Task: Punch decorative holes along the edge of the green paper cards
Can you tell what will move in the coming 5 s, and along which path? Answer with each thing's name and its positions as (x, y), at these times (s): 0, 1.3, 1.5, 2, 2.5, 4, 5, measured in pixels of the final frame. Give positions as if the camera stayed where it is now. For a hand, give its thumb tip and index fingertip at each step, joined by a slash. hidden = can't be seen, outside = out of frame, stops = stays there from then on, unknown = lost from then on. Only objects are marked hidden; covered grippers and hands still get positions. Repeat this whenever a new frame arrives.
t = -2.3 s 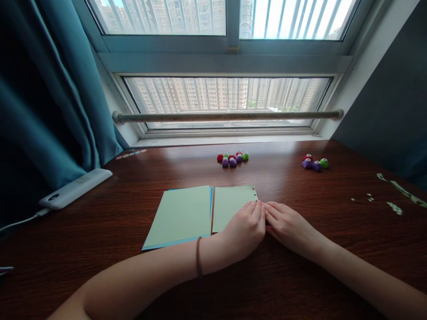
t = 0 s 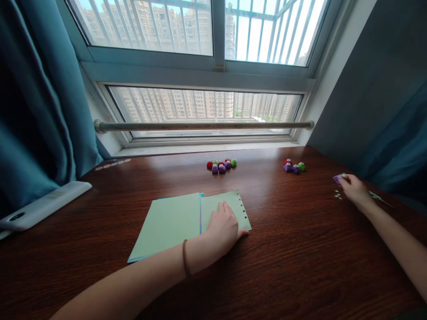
purple owl-shaped craft punch: (338, 180) (303, 172) stops
purple owl-shaped craft punch: (222, 169) (222, 171) (237, 184) (252, 206) (250, 211) (245, 219) hidden
left hand: (246, 231)/(231, 207) (243, 227)/(233, 205) (242, 223)/(234, 205) (242, 220)/(235, 206) (243, 221)/(235, 205) (244, 226)/(234, 204) (246, 228)/(249, 219)
right hand: (333, 176)/(333, 176) (224, 174)/(225, 170) (238, 188)/(239, 182) (251, 212)/(253, 207) (253, 217)/(252, 212) (251, 223)/(246, 218) (256, 229)/(253, 231)

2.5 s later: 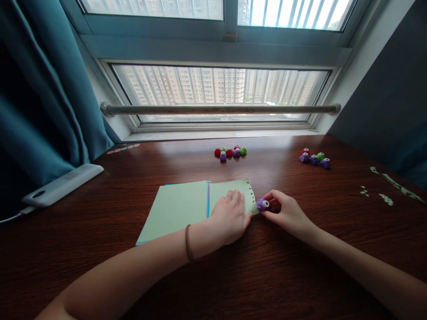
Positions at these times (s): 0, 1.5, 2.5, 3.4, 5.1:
purple owl-shaped craft punch: (262, 204) (257, 214) hidden (259, 211) hidden
left hand: (252, 214)/(243, 196) (253, 219)/(243, 195) (256, 222)/(259, 212) (250, 228)/(249, 201) (250, 226)/(247, 205)
right hand: (264, 210)/(263, 205) (262, 217)/(256, 211) (267, 224)/(264, 225) (263, 215)/(256, 207) unknown

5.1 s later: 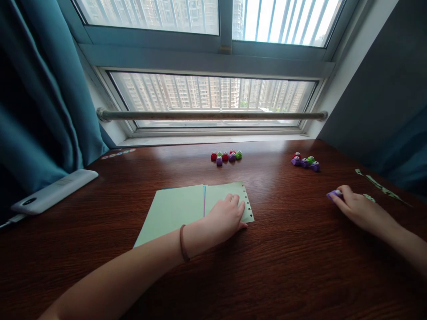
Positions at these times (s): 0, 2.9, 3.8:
left hand: (246, 227)/(243, 207) (246, 226)/(243, 208) (233, 210)/(235, 208)

